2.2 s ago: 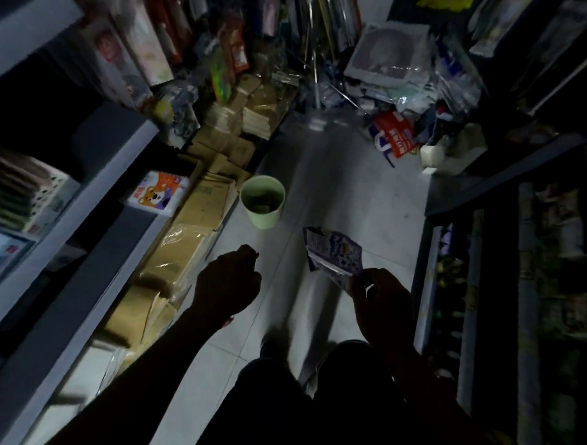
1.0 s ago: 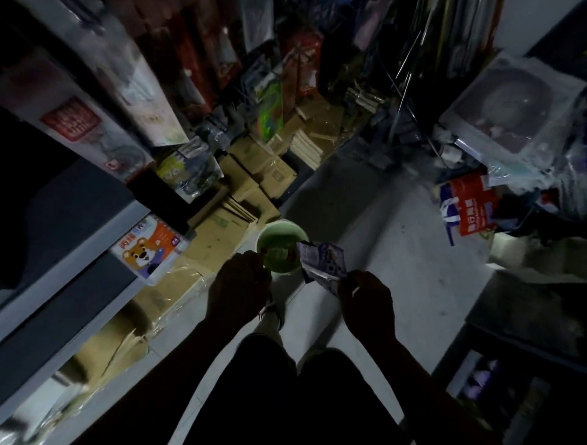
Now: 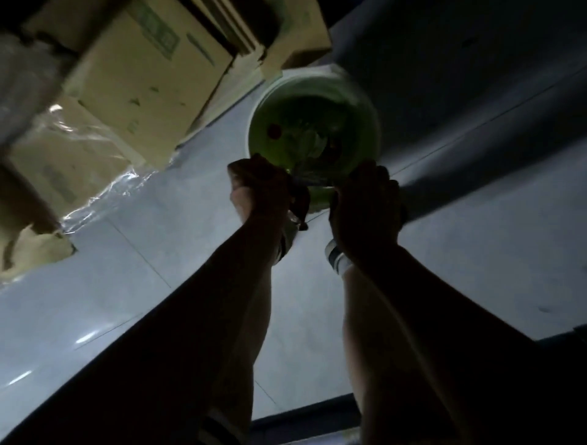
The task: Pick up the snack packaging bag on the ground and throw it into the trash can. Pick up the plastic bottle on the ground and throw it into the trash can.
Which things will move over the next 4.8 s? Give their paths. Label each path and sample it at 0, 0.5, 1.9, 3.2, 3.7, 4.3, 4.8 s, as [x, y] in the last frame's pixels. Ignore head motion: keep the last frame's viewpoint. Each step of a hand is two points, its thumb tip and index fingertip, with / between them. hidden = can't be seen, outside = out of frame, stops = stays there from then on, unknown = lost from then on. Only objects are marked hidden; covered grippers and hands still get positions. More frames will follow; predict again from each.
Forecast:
small red-orange snack wrapper: [298, 204] [313, 196] hidden hidden hidden hidden hidden
left hand: [272, 168]/[263, 170] [296, 154]/[273, 157] unknown
right hand: [341, 189]/[346, 180] [349, 213]/[362, 188] unknown

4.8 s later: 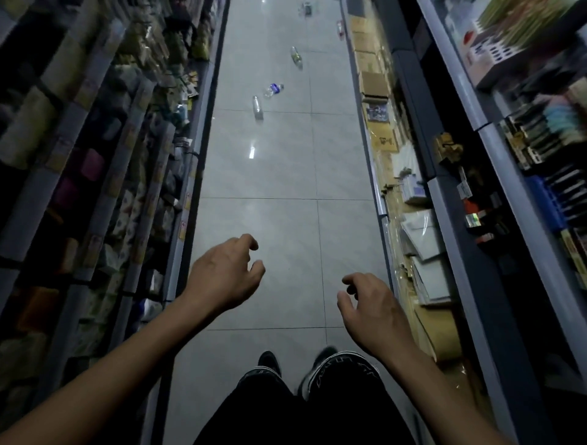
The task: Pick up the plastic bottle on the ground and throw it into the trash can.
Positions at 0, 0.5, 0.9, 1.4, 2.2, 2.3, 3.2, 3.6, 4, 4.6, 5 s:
left hand: [259, 255]/[254, 242] [310, 163]/[305, 157] [298, 126]/[290, 123] [276, 61]/[271, 61] outside outside outside outside outside outside [258, 61]/[255, 64]
right hand: [341, 289]/[343, 277] [373, 196]/[373, 193] [363, 124]/[361, 122] [328, 66]/[329, 67] [346, 2]/[346, 6] outside outside outside outside outside [271, 60]/[271, 62]

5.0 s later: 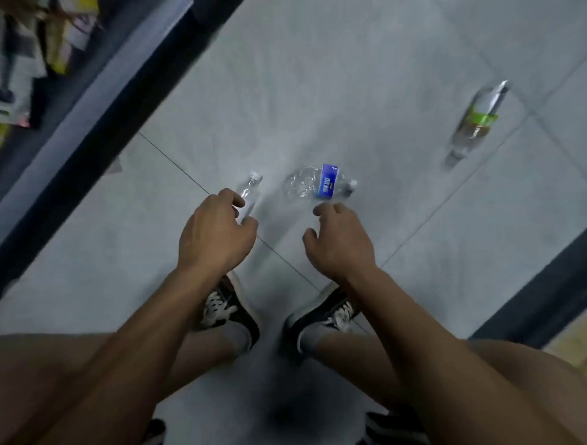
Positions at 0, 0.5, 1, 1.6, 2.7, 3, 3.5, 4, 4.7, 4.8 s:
clear plastic bottle with white label: [240, 204] [244, 207] [159, 274] hidden hidden hidden hidden hidden hidden hidden
clear plastic bottle with blue label: [319, 183] [318, 195] [322, 258] hidden hidden hidden hidden hidden hidden hidden
left hand: [248, 214]/[241, 199] [254, 215]/[237, 196] [184, 304]/[128, 237] unknown
right hand: [311, 228]/[317, 211] [320, 189]/[319, 178] [332, 294]/[335, 277] unknown

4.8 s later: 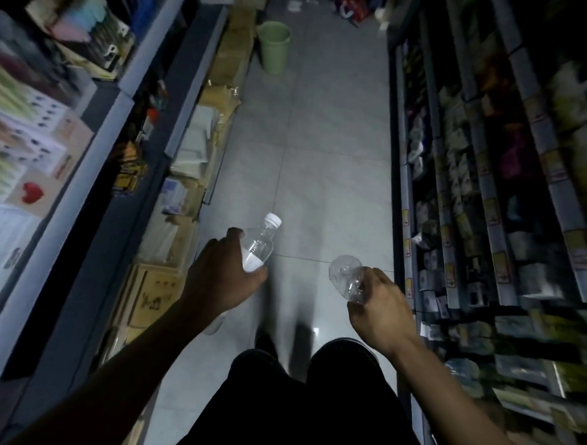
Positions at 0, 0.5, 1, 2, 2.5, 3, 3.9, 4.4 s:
clear plastic bottle with white label: [248, 261] [307, 150] [280, 105] outside outside outside outside outside
clear plastic bottle with blue label: [350, 280] [384, 194] [362, 79] [363, 22] outside outside outside outside
left hand: [265, 267]/[245, 237] [324, 155]/[306, 129] [295, 105]/[274, 82] outside outside outside outside outside
right hand: [359, 299]/[355, 281] [387, 203]/[390, 187] [364, 81]/[361, 71] [362, 16]/[363, 7] outside outside outside outside

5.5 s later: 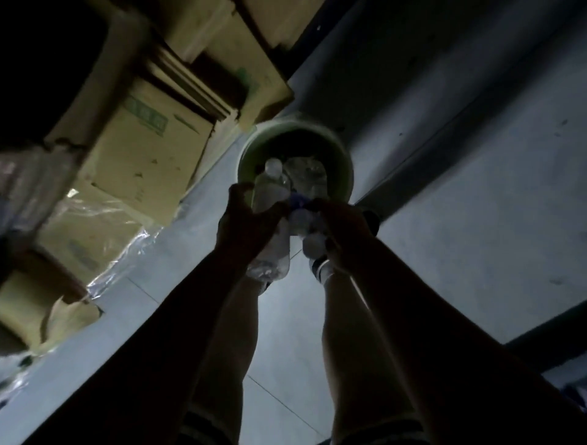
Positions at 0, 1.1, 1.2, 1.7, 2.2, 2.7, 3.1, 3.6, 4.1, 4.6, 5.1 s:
clear plastic bottle with white label: [271, 223] [209, 205] [209, 205] hidden hidden hidden hidden hidden hidden hidden hidden
clear plastic bottle with blue label: [306, 199] [303, 186] [303, 186] [303, 186] hidden hidden hidden hidden hidden hidden hidden
left hand: [289, 198]/[253, 181] [180, 303]/[120, 157] unknown
right hand: [301, 210]/[306, 211] [505, 341]/[476, 263] unknown

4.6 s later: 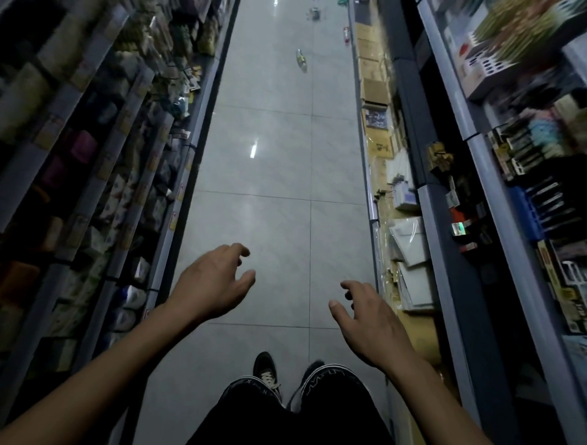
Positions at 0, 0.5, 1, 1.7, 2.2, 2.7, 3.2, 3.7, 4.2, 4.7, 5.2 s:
left hand: [254, 266]/[247, 246] [292, 167]/[286, 155] [274, 110]/[266, 106] [250, 24]/[246, 25] outside outside outside outside outside outside outside
right hand: [333, 297]/[341, 278] [348, 205]/[353, 198] [323, 124]/[325, 121] [295, 49]/[301, 53] [317, 17]/[322, 24] outside outside outside outside outside outside

